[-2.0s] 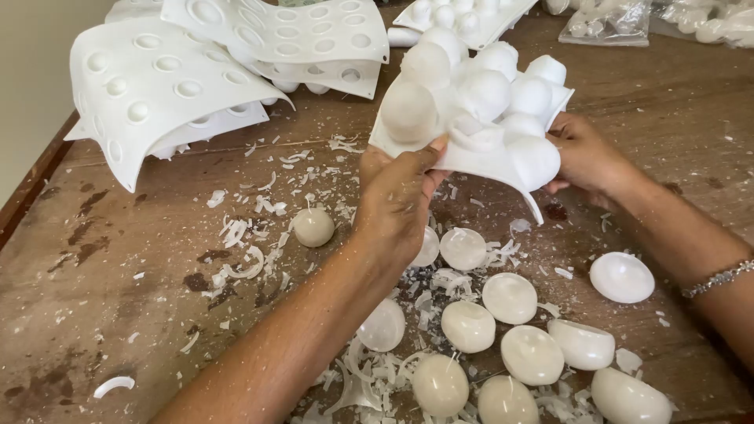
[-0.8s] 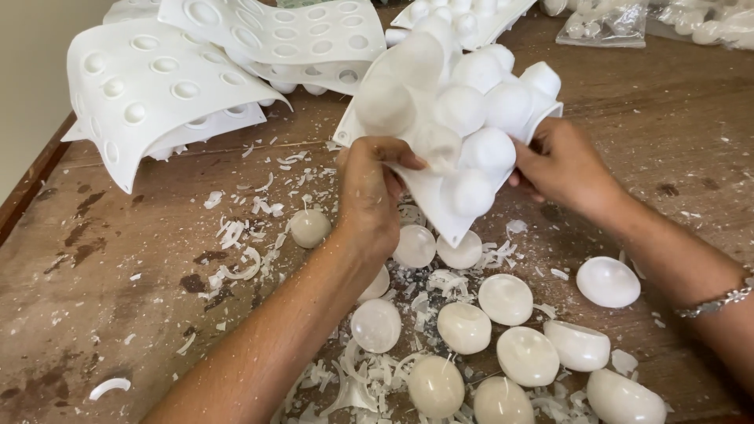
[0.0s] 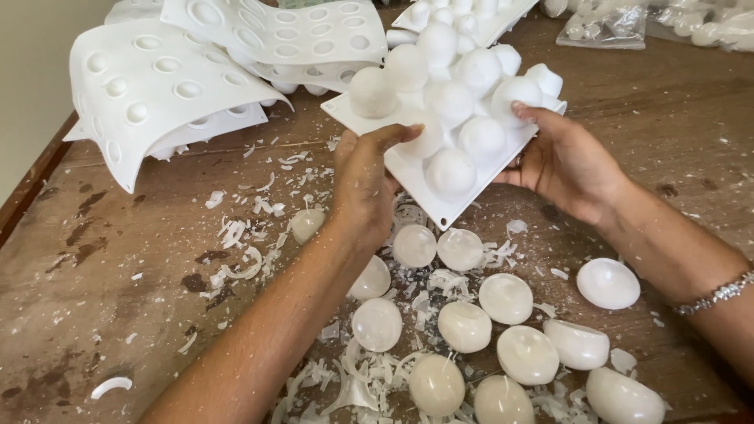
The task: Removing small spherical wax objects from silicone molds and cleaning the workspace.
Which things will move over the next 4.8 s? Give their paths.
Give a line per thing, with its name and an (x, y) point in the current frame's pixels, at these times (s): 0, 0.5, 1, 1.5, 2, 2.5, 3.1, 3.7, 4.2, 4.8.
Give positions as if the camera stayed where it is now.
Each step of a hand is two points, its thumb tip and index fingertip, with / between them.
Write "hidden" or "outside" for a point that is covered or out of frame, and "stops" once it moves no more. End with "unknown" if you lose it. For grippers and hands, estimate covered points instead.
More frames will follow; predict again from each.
white silicone sphere mold: (445, 118) (593, 63) (560, 112) (714, 59) (587, 116) outside (141, 188) (290, 151) stops
round white wax candle: (306, 225) (306, 225) (306, 225) (306, 225) (306, 225) (306, 225) (306, 225) (319, 223) (328, 222) (367, 240)
round white wax candle: (413, 246) (413, 246) (413, 246) (413, 246) (413, 246) (413, 246) (413, 246) (413, 246) (413, 246) (452, 239)
round white wax candle: (459, 249) (459, 249) (459, 249) (459, 249) (459, 249) (459, 249) (459, 249) (485, 247) (490, 202) (467, 195)
left hand: (414, 132)/(392, 114) (414, 135)/(417, 130) (423, 133)/(430, 139) (408, 138)/(424, 142) (483, 219)/(484, 107) (318, 29)/outside (118, 304)/(101, 251) (343, 245)/(357, 192) (319, 195)/(342, 196) (399, 254)/(391, 200)
right hand: (515, 107)/(492, 113) outside/(743, 3) (596, 132)/(580, 124) outside (620, 67)/(598, 79) outside (512, 208)/(498, 183) (469, 274)/(451, 234) (490, 204)/(467, 205) (463, 274)/(439, 224)

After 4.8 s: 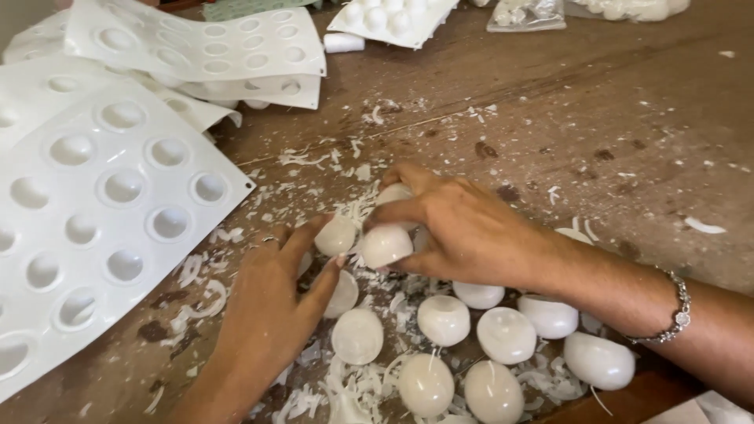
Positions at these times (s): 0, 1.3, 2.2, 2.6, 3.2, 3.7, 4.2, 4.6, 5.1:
round white wax candle: (303, 261) (310, 267) (306, 267) (306, 264) (310, 267) (300, 277) (295, 280) (268, 273) hidden
round white wax candle: (385, 246) (559, 255) hidden hidden hidden hidden hidden hidden hidden
round white wax candle: (395, 200) (597, 195) hidden hidden hidden hidden hidden hidden hidden
round white wax candle: (339, 293) (339, 293) (339, 293) (339, 293) (339, 293) (339, 293) (339, 293) (339, 293) (320, 281)
round white wax candle: (478, 292) (478, 292) (478, 292) (478, 292) (507, 284) hidden hidden hidden hidden
round white wax candle: (507, 334) (507, 334) (507, 334) (507, 334) (534, 337) hidden hidden hidden hidden
round white wax candle: (549, 314) (549, 314) (549, 314) (549, 314) (577, 343) hidden hidden hidden hidden
round white wax candle: (598, 360) (598, 360) (598, 360) (598, 360) (598, 360) (598, 360) (651, 265) (665, 235) (665, 235)
left hand: (340, 268)/(325, 214) (343, 264)/(319, 208) (343, 266)/(315, 214) (335, 259)/(318, 221) (355, 272)/(317, 211) (341, 280)/(307, 221) (346, 285)/(307, 222) (309, 252)/(286, 235) (281, 253)/(293, 197)
right hand: (405, 277)/(376, 231) (578, 297)/(532, 236) (541, 166)/(533, 145) (563, 249)/(520, 202) (558, 379)/(492, 310) (639, 244)/(638, 188) (655, 300)/(623, 260) outside/(365, 376) (347, 357)/(318, 306)

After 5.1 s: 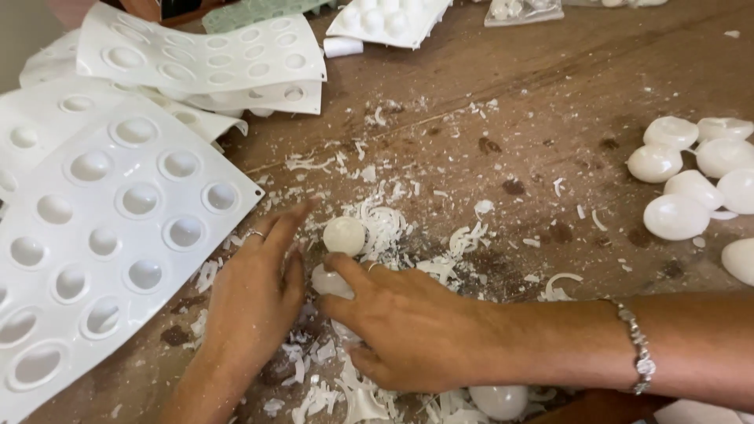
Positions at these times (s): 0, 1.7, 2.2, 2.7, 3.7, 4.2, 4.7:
round white wax candle: (498, 400) (498, 400) (504, 332) (613, 225) (688, 131) hidden hidden
right hand: (363, 355)/(332, 306) (655, 185)/(649, 156) (531, 381)/(487, 358) (636, 256)/(605, 216) (677, 186)/(672, 146) outside outside

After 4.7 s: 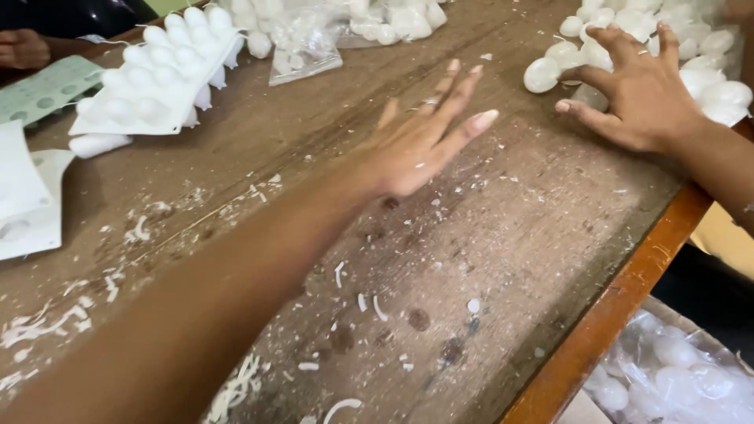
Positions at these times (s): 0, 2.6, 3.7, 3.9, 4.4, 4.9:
pile of white wax shavings: (230, 389) outside outside outside outside outside
left hand: (482, 119)/(470, 64) outside outside outside outside outside
right hand: (568, 112)/(574, 76) outside outside outside outside outside

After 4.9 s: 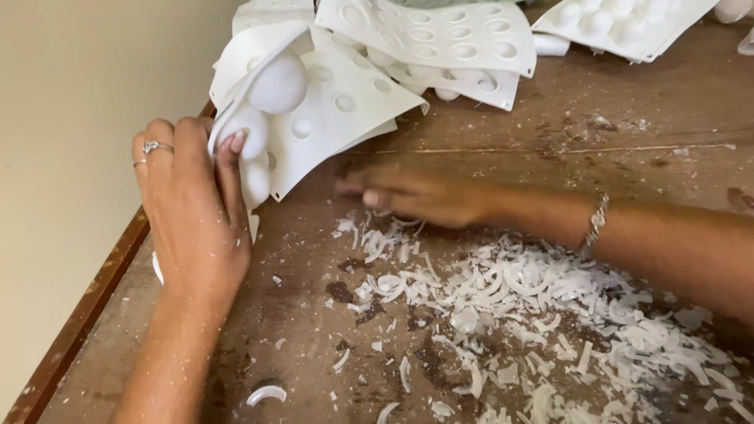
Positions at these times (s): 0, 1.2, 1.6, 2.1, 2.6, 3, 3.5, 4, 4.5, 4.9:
white silicone sphere mold: (245, 130) (264, 141) (264, 136) (265, 141) (261, 149) (250, 166) (246, 183) (242, 196) (235, 197) (242, 193)
thin metal needle: hidden hidden (261, 127) (286, 141) (294, 153) (304, 172) (317, 194) (329, 203) (339, 216) (321, 194)
pile of white wax shavings: (530, 306) (502, 367) (503, 289) (502, 288) (541, 307) (555, 345) (518, 289) (561, 336) (595, 404) (622, 382)
left hand: (230, 142)/(216, 150) (267, 144)/(243, 146) (282, 152)/(252, 152) (299, 179)/(282, 166) (313, 187)/(288, 177) (318, 205)/(296, 192) (331, 227)/(301, 204) (322, 212)/(305, 225) (319, 222)/(308, 227) (314, 214)/(308, 243)
right hand: (375, 198)/(347, 179) (281, 379)/(247, 323) outside outside outside (368, 308)/(323, 294) outside (455, 227)/(407, 201) (582, 389)/(481, 370) (410, 310)/(356, 289)

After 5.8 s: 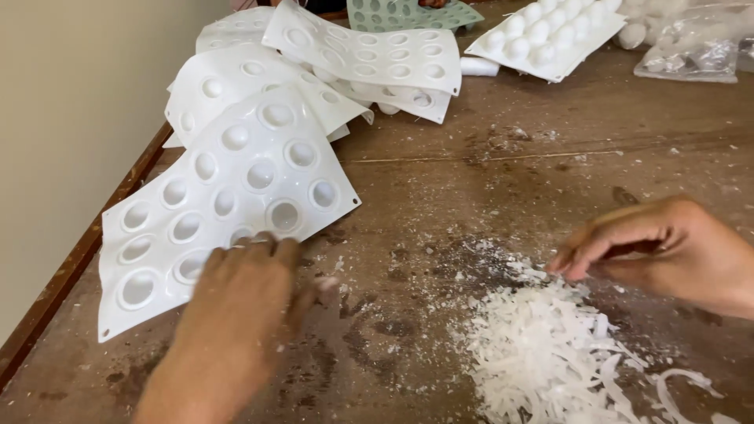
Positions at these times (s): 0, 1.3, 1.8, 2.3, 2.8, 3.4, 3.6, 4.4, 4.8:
pile of white wax shavings: (548, 353) (595, 397) (623, 398) (653, 414) (612, 385) outside outside outside outside
left hand: (320, 297)/(304, 272) (522, 256)/(457, 218) (428, 247)/(377, 213) (586, 273)/(527, 225) outside/(504, 291) outside/(709, 267) outside (598, 410)/(551, 275) outside/(707, 237)
right hand: (592, 271)/(577, 273) outside/(721, 87) outside outside/(737, 100) outside/(751, 91) outside outside (734, 150)/(705, 140) (711, 151)/(689, 154)

